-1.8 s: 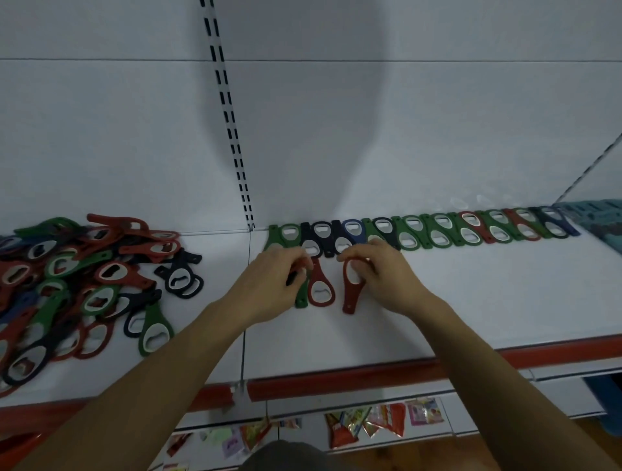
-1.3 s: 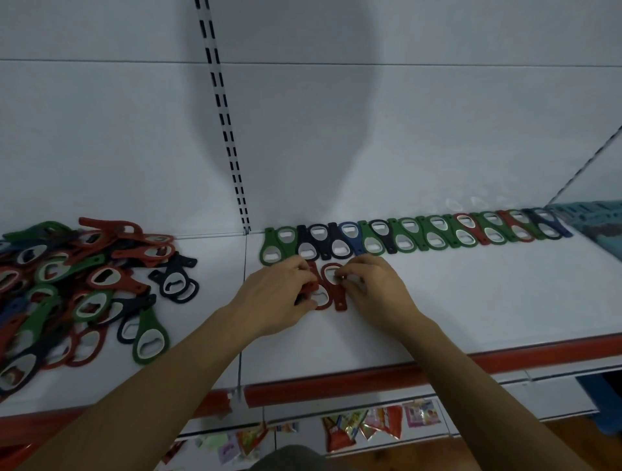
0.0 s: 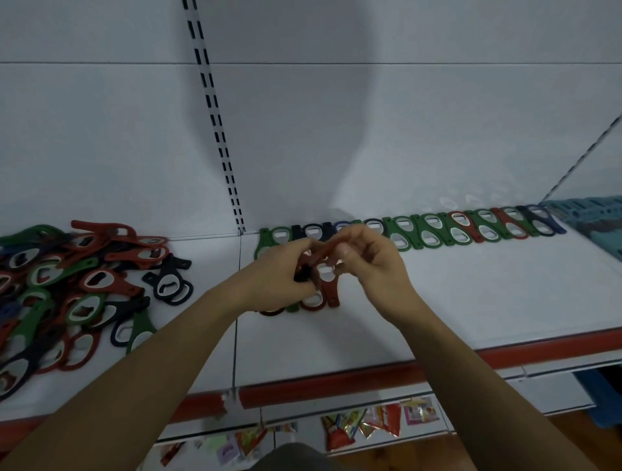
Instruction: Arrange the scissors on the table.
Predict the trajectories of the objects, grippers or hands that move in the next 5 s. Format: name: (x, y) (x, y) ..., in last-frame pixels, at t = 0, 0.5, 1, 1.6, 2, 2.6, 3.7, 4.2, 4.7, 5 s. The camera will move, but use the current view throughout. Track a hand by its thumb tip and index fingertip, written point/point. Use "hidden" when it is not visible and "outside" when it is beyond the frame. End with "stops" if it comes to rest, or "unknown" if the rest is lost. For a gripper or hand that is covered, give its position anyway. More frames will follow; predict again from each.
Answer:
red bottle opener: (323, 253) (355, 288) (349, 282) (354, 290) stops
black bottle opener: (303, 274) hidden hidden (315, 240) (340, 248) (372, 270) (387, 281) stops
black bottle opener: hidden hidden hidden hidden hidden hidden (355, 248) (390, 275) (381, 277) (383, 278)
left hand: (316, 281)/(330, 259) (325, 275)/(328, 266) (334, 295)/(335, 272) (312, 256)/(334, 229) (337, 257)/(337, 208) (351, 282)/(349, 270) (357, 248)/(366, 207) (371, 284)/(364, 266) (377, 290)/(366, 272) (366, 269)/(373, 255)
right hand: (338, 247)/(333, 243) (353, 262)/(353, 249) (353, 284)/(346, 272) (358, 263)/(354, 256) (342, 258)/(346, 239) (370, 272)/(379, 263) (364, 255)/(374, 234) (398, 271)/(396, 272) (390, 276)/(389, 273) (393, 268)/(393, 260)

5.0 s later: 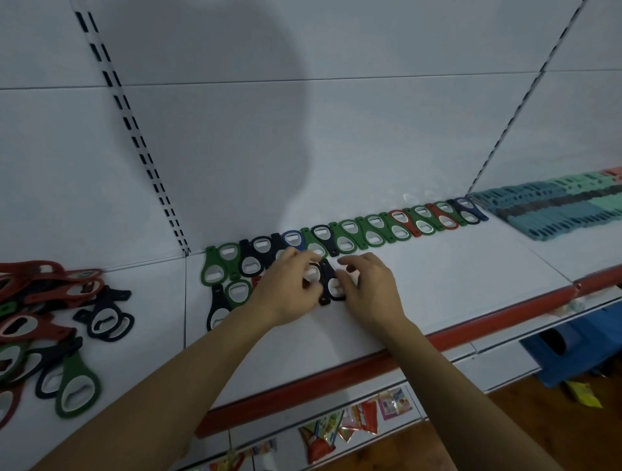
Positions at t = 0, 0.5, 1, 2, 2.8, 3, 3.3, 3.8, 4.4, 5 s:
red bottle opener: hidden (323, 270) (355, 263) (346, 269) hidden hidden hidden hidden hidden hidden
left hand: (314, 275)/(320, 260) (321, 245)/(336, 222) (324, 250)/(326, 238) (339, 288)/(333, 271) outside outside outside outside outside outside
right hand: (340, 270)/(339, 263) (331, 282)/(330, 273) (366, 271)/(365, 269) (353, 276)/(354, 278) (38, 368)/(63, 286) (18, 344)/(34, 281) outside outside outside outside

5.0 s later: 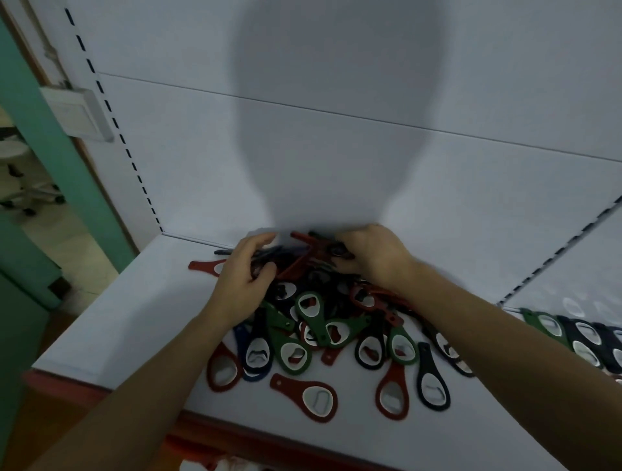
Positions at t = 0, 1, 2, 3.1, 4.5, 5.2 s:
bunch of bottle openers: (316, 253) (428, 273) (470, 297) (564, 351) outside outside
left hand: (270, 263)/(274, 236) (356, 256)/(355, 249) (485, 266)/(491, 263) (550, 337)/(546, 334) outside outside
right hand: (332, 257)/(343, 250) (420, 267)/(435, 281) (460, 281)/(459, 255) (577, 305)/(563, 275) outside outside

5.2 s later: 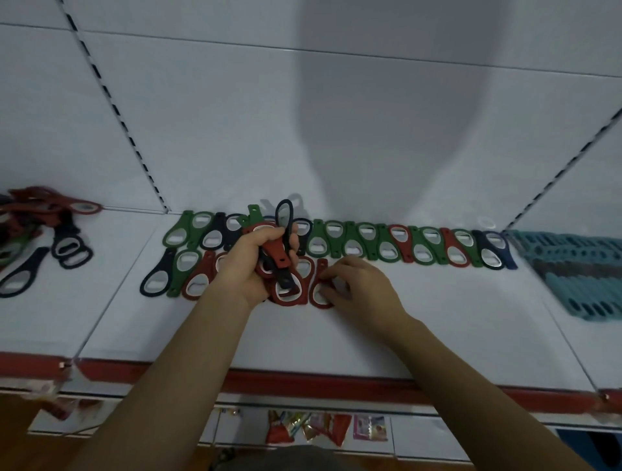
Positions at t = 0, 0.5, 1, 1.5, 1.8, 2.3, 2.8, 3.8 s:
bunch of bottle openers: (275, 256) (287, 265) (281, 257) (295, 260) (290, 260) (290, 264) (291, 265) (306, 258)
black bottle opener: (285, 221) (304, 232) (361, 273) (352, 287) (348, 286) (347, 288) (344, 291) (368, 310)
red bottle opener: hidden hidden (286, 244) (298, 242) (296, 242) (306, 245) (303, 245) (370, 291)
left hand: (288, 233)/(297, 228) (302, 243)/(314, 240) (308, 239)/(308, 234) (314, 240)/(317, 227) (308, 238)/(315, 233) (313, 234)/(321, 237) (312, 235)/(321, 243) (340, 228)/(337, 233)
right hand: (321, 288)/(321, 276) (325, 251)/(327, 243) (353, 251)/(357, 246) (353, 282)/(349, 271) (347, 281)/(344, 272) (348, 281)/(344, 273) (345, 278)/(341, 269) (389, 305)/(371, 298)

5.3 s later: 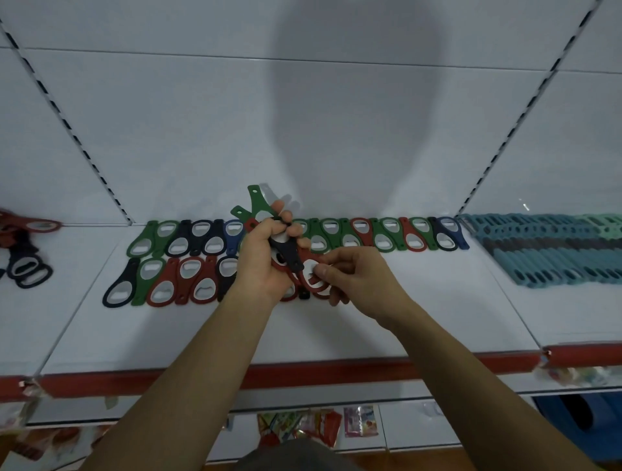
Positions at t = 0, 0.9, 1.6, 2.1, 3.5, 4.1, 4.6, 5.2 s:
bunch of bottle openers: (280, 243) (277, 254) (286, 259) (295, 271) (298, 248) (282, 236) (343, 264) (350, 273)
red bottle opener: (314, 274) (351, 286) (341, 272) (346, 274) stops
green bottle opener: (259, 204) (288, 213) (302, 217) (347, 222) hidden (362, 282) stops
red bottle opener: hidden hidden hidden hidden (321, 264) (369, 256) (390, 269) (392, 268)
green bottle opener: (242, 215) (268, 213) (282, 217) (319, 227) (276, 217) (260, 208) (314, 237) (369, 267)
black bottle opener: (288, 251) (273, 262) (282, 264) (294, 270) (302, 253) (292, 259) hidden hidden
left hand: (289, 225)/(288, 203) (295, 219)/(293, 226) (304, 236)/(306, 240) (324, 252)/(327, 251) (308, 232)/(308, 211) (296, 215)/(300, 205) (352, 265)/(348, 251) (363, 280)/(360, 261)
right hand: (317, 265)/(318, 272) (354, 292)/(354, 280) (344, 266)/(339, 256) (362, 213)/(359, 213) (321, 262)/(329, 260) (382, 265)/(377, 259) (385, 261)/(384, 245) (389, 280)/(378, 266)

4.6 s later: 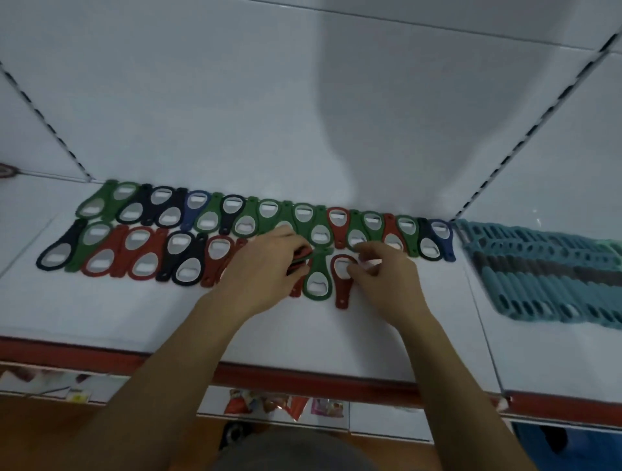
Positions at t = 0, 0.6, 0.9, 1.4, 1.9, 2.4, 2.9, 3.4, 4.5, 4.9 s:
bunch of bottle openers: (299, 260) (308, 270) (310, 267) (303, 251) (333, 259) (336, 266) (338, 235) (327, 233) (358, 272) (360, 259)
green bottle opener: (269, 226) (331, 266) (335, 266) (362, 254) (362, 284) (363, 283) (367, 288) stops
black bottle opener: hidden hidden hidden hidden hidden hidden hidden (353, 246) (383, 275) (383, 274)
left hand: (309, 263)/(308, 246) (320, 281)/(323, 259) (320, 278)/(321, 261) (320, 250)/(328, 235) (345, 269)/(344, 252) (348, 285)/(348, 261) (346, 248)/(362, 229) (357, 239)/(360, 223) (368, 278)/(367, 267) (356, 272)/(378, 252)
right hand: (350, 262)/(354, 245) (351, 284)/(342, 267) (350, 281)/(344, 257) (380, 240)/(385, 232) (370, 274)/(376, 258) (367, 281)/(364, 266) (373, 264)/(373, 253) (360, 259)/(361, 250) (387, 284)/(390, 270) (390, 274)/(392, 255)

